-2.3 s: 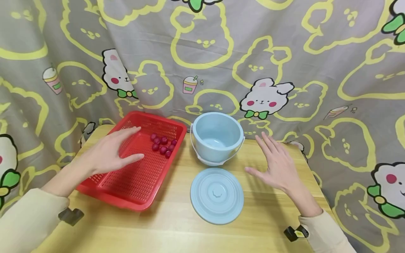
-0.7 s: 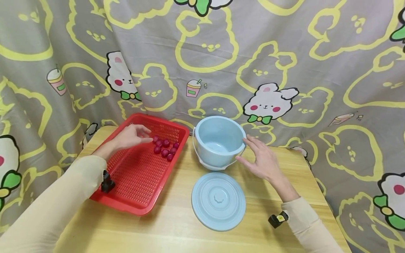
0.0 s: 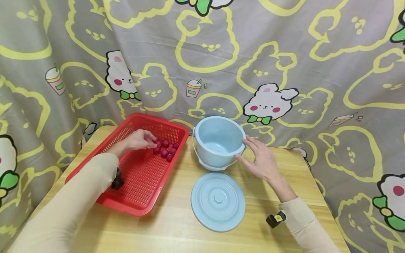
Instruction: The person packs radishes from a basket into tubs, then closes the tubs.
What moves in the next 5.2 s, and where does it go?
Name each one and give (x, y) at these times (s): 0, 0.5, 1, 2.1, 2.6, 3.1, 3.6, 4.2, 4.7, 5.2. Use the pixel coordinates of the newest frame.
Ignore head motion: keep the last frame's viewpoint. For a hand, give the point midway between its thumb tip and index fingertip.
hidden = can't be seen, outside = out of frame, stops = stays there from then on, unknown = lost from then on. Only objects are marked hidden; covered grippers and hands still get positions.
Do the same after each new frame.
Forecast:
small red radish: (156, 150) (157, 150) (157, 149) (157, 149) (155, 137) (163, 127) (179, 122) (194, 122) (209, 126) (215, 130)
left hand: (155, 144) (155, 148) (156, 150) (156, 148) (154, 136) (162, 127) (177, 122) (193, 122) (208, 126) (215, 130)

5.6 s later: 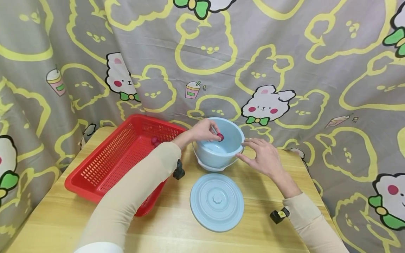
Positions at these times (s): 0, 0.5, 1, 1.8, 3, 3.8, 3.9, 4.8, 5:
left hand: (219, 137) (218, 135) (200, 124) (164, 123) (149, 134) (151, 137) (152, 137) (154, 141) (154, 141)

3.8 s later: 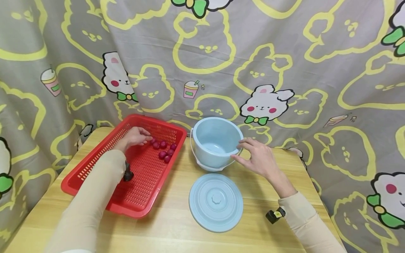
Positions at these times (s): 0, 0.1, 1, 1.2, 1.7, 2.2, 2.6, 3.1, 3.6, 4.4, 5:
small red radish: (153, 141) (153, 141) (154, 141) (154, 141) (152, 140) (151, 134) (151, 129) (156, 127) (166, 124) (187, 125) (204, 126)
left hand: (149, 137) (150, 138) (152, 141) (152, 141) (150, 139) (150, 133) (151, 128) (155, 124) (166, 124) (187, 124) (204, 125)

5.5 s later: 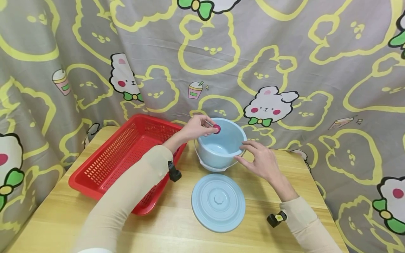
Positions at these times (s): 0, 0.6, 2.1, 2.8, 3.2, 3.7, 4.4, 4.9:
small red radish: (216, 129) (222, 132) (221, 149) stops
left hand: (216, 129) (223, 132) (222, 127) (199, 117) (185, 119) (167, 123) (155, 131) (153, 136)

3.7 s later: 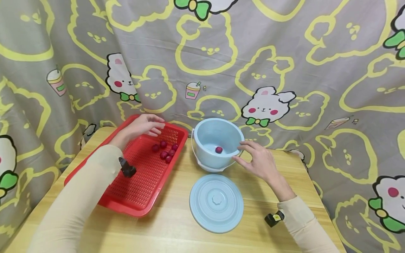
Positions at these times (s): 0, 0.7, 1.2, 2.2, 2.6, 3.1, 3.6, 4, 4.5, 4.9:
small red radish: (156, 148) (156, 148) (156, 148) (155, 148) (156, 148) (156, 148) (156, 145) (157, 141) (159, 135) (161, 132)
left hand: (164, 123) (152, 131) (150, 137) (155, 144) (156, 146) (157, 149) (156, 145) (157, 140) (160, 135) (163, 132)

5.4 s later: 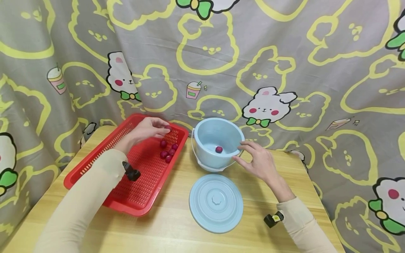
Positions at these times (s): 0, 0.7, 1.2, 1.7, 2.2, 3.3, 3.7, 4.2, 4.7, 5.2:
small red radish: (167, 129) (179, 127) (187, 125) (198, 125) (207, 126) (215, 131) (216, 134) (217, 137) (218, 142) (225, 152)
left hand: (168, 129) (180, 128) (188, 125) (200, 124) (208, 127) (217, 132) (218, 136) (218, 138) (219, 138) (218, 135)

